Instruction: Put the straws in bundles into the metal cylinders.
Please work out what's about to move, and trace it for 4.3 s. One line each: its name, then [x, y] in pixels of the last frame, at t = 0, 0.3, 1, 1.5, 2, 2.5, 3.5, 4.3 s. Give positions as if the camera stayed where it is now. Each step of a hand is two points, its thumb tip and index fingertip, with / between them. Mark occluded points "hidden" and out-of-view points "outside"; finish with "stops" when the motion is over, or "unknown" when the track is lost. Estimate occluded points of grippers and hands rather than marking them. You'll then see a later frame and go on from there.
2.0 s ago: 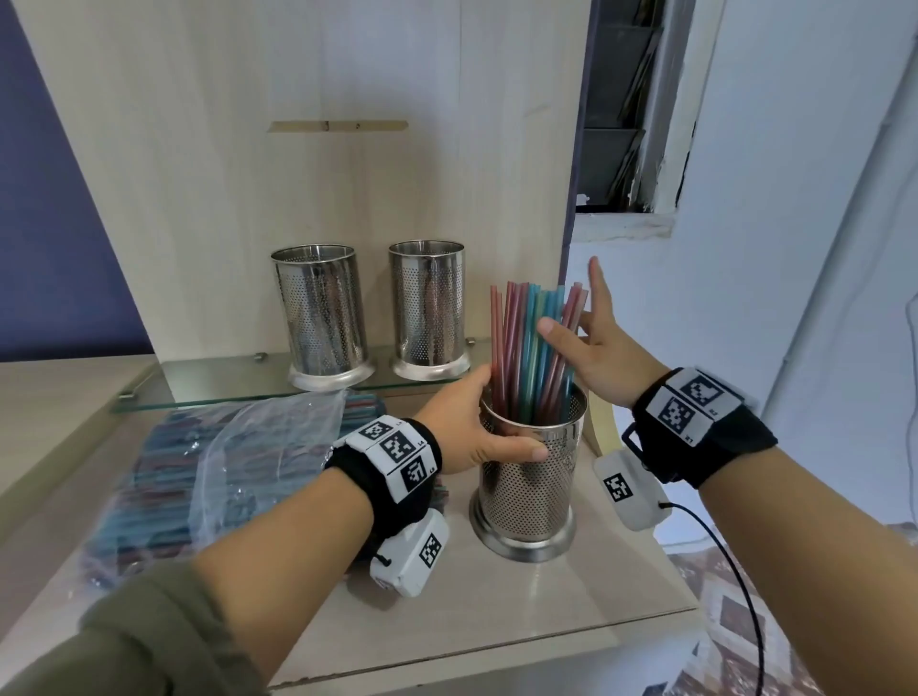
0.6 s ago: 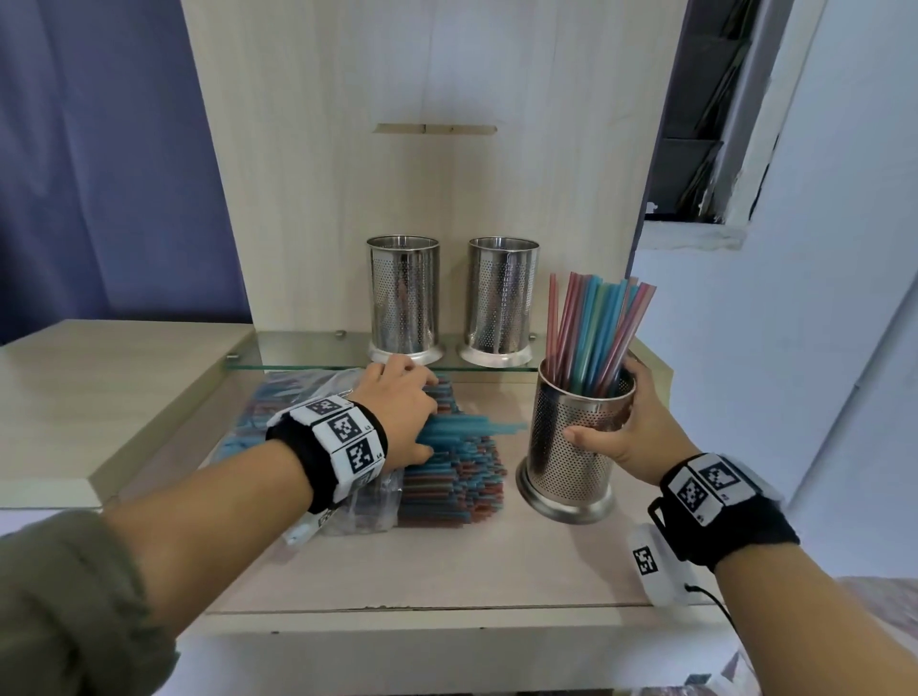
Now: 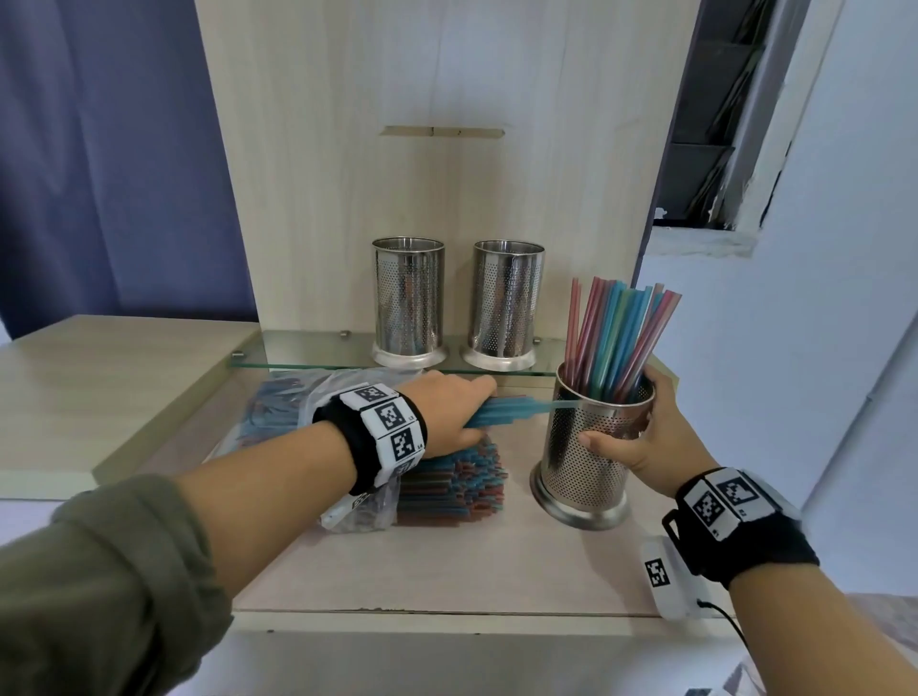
bundle of blue straws: [466, 415] [482, 393] [522, 306] [512, 309] [428, 245] [350, 210] [554, 401] [581, 433]
left hand: [490, 422]/[489, 397] [512, 405]/[542, 354] [575, 306]/[565, 271] [567, 302]/[554, 266] [472, 213]/[453, 188] [370, 130]/[349, 113] [563, 271]/[579, 198] [440, 460]/[425, 432]
right hand: [578, 441]/[623, 361] [579, 442]/[623, 362] [578, 440]/[625, 360] [549, 486]/[562, 482] [488, 459]/[478, 431] [460, 436]/[463, 391] [513, 420]/[513, 415] [541, 429]/[548, 463]

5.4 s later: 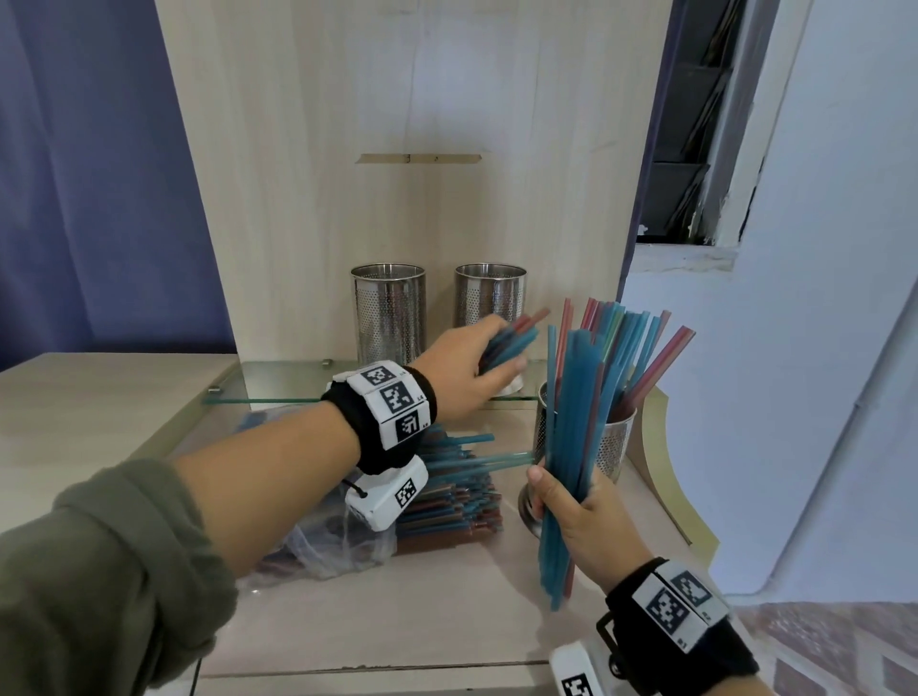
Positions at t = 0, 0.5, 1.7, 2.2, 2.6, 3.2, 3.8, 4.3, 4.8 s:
bundle of blue straws: [569, 462] [579, 469] [581, 455] [584, 466] [657, 423] [682, 281] [597, 345] [594, 373] [590, 382]
small handful of blue and red straws: [470, 370] [449, 288] [540, 449] [549, 460] hidden hidden hidden hidden hidden
left hand: [529, 358]/[514, 351] [487, 198]/[481, 205] [629, 423]/[544, 226] [624, 420]/[626, 306] [545, 346]/[532, 305] [612, 447]/[596, 380] [620, 458]/[576, 390] [619, 460]/[573, 398] [619, 462]/[573, 398]
right hand: [527, 465]/[540, 493] [533, 481]/[540, 514] [514, 491]/[518, 472] [523, 495]/[530, 486] [584, 445]/[590, 424] [606, 297]/[612, 291] [552, 353]/[597, 317] [591, 323]/[615, 240] [573, 289]/[575, 250]

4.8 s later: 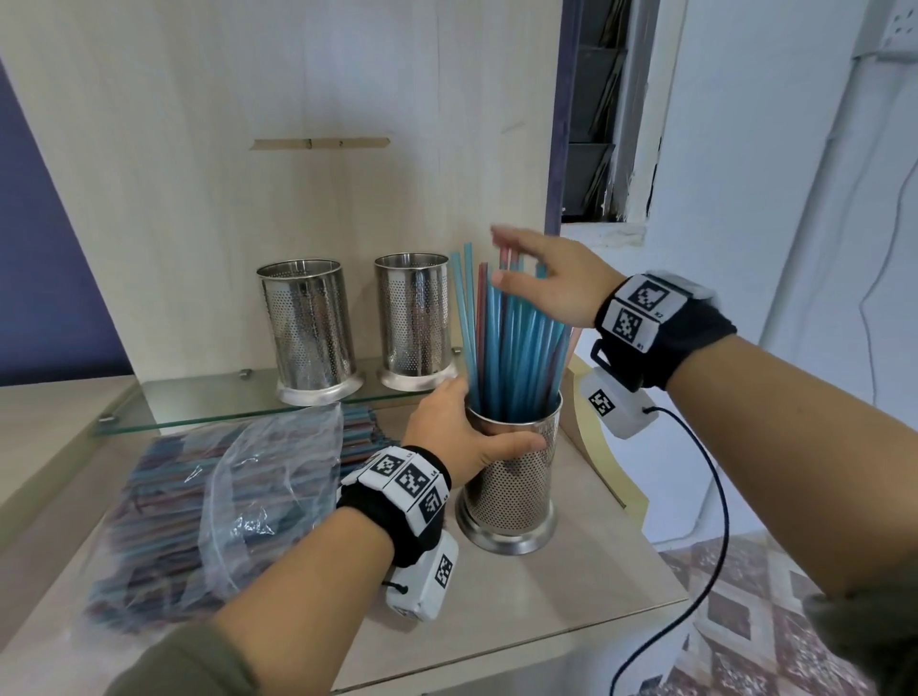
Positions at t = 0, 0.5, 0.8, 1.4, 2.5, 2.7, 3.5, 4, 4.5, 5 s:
bundle of blue and red straws: hidden hidden hidden hidden [367, 457] [380, 444] [429, 322] [399, 277] [419, 382] [488, 431]
left hand: [549, 442]/[504, 383] [547, 441]/[504, 376] [550, 440]/[501, 379] [373, 533]/[359, 411] [380, 490]/[367, 456] [411, 464]/[389, 450] [479, 319]/[472, 264] [454, 235]/[435, 165] [465, 309]/[411, 238] [372, 298]/[405, 298]
right hand: [492, 273]/[491, 233] [483, 288]/[465, 261] [541, 285]/[588, 203] [492, 462]/[523, 375] [495, 444]/[533, 367] [494, 444]/[533, 367] [492, 446]/[529, 363] [453, 400]/[481, 266] [382, 425]/[386, 412] [440, 435]/[453, 444]

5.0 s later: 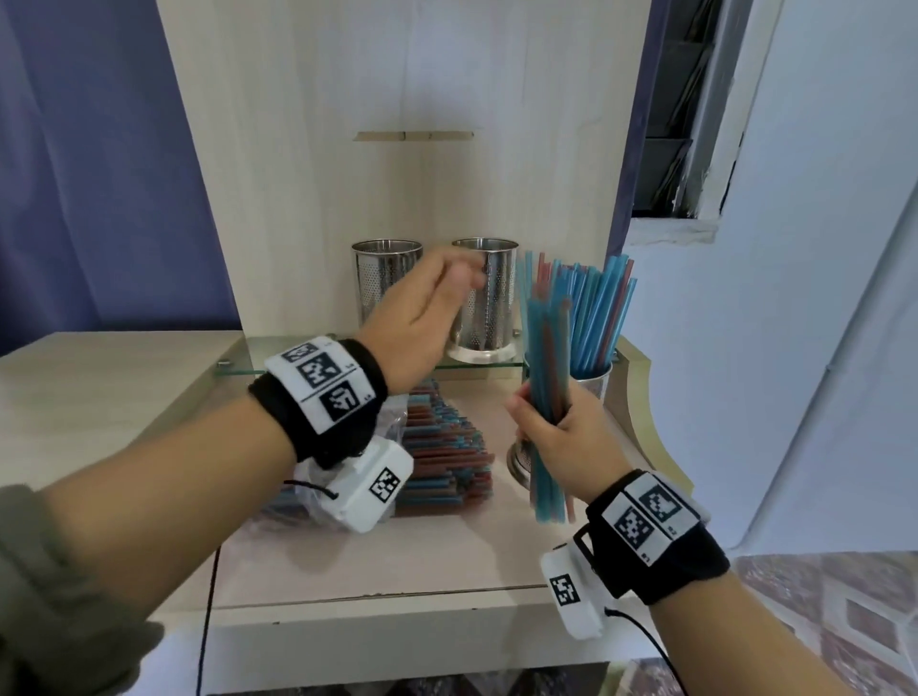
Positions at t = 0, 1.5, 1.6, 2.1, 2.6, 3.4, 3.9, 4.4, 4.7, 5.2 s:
bundle of blue and red straws: [548, 395] [561, 420] [564, 417] [548, 377] [538, 380] [558, 399] [765, 216] [619, 265] [589, 293] [579, 319]
small handful of red straws: hidden [473, 367] [473, 349] [464, 250] [512, 324] [549, 398] hidden hidden hidden hidden
left hand: [466, 268]/[489, 271] [516, 369]/[495, 360] [517, 344]/[499, 339] [495, 203]/[492, 236] [535, 250]/[543, 274] [572, 316]/[588, 256] [570, 396]/[531, 320] [587, 401]/[555, 345] [590, 404]/[551, 346] [589, 407]/[546, 349]
right hand: [505, 394]/[516, 403] [528, 402]/[535, 413] [531, 402]/[536, 414] [496, 372]/[504, 359] [490, 398]/[502, 395] [512, 407]/[517, 402] [686, 220]/[699, 214] [568, 281]/[574, 273] [548, 320]/[554, 309] [549, 297]/[630, 227]

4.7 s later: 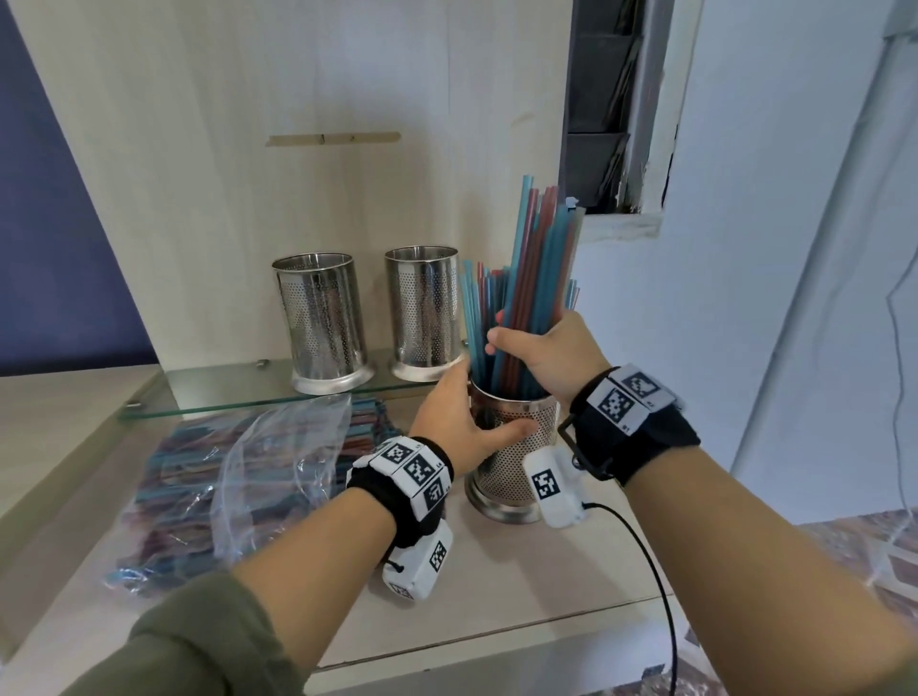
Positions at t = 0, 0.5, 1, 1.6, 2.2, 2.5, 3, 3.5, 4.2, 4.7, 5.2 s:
bundle of blue and red straws: [531, 301] [519, 332] [521, 342] [521, 354] [521, 354] [521, 354] [521, 354] [521, 354] [521, 354] [521, 354] hidden
bundle of mostly red straws: hidden hidden hidden hidden hidden hidden hidden hidden [369, 476] [415, 453] [451, 352]
left hand: [540, 422]/[497, 360] [539, 426]/[493, 364] [537, 430]/[492, 364] [537, 434]/[488, 365] [536, 436]/[481, 362] [535, 434]/[491, 365] [449, 453]/[412, 357] [389, 518]/[371, 442] [398, 482]/[385, 449] [455, 460]/[454, 434] [509, 333]/[502, 316]
right hand: [489, 334]/[495, 321] [487, 310]/[565, 229] [513, 284]/[516, 237] [462, 265]/[449, 184] [521, 257]/[497, 219] [529, 295]/[511, 234] [506, 446]/[545, 345] [493, 445]/[536, 359] [491, 441]/[536, 364] [496, 442]/[541, 367] [489, 433]/[540, 356]

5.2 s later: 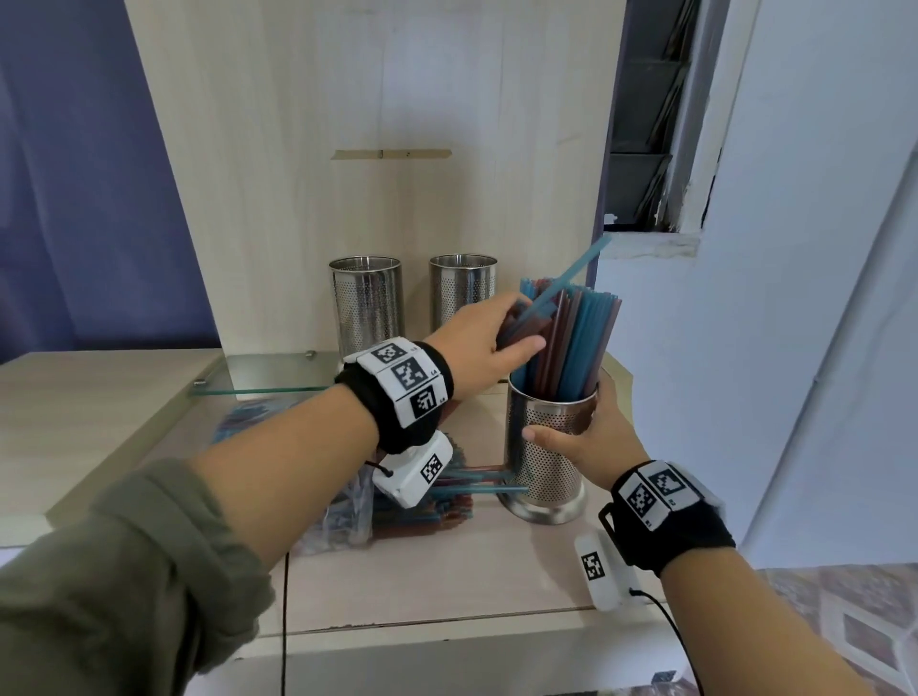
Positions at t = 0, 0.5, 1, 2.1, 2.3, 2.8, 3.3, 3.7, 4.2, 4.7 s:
bundle of mostly red straws: [488, 352] [429, 293] [474, 388] [582, 444] [598, 444] [524, 411] [505, 422] [523, 432] [711, 214] [584, 305]
few blue and red straws: hidden hidden hidden [446, 469] [461, 441] [471, 356] [475, 389] hidden hidden hidden
left hand: [543, 337]/[536, 321] [450, 173]/[442, 183] [467, 240]/[357, 87] [457, 473]/[461, 453] [492, 437]/[481, 435] [497, 298]/[521, 289] [476, 246]/[453, 183] [491, 291]/[534, 268] [560, 422]/[519, 336] [568, 425]/[534, 359]
right hand: [517, 429]/[570, 363] [469, 400]/[501, 331] [431, 411]/[444, 410] [532, 451]/[541, 462] [546, 445]/[553, 457] [471, 434]/[483, 421] [458, 454]/[460, 447] [476, 462]/[482, 450] [618, 235]/[630, 228] [532, 332]/[538, 324]

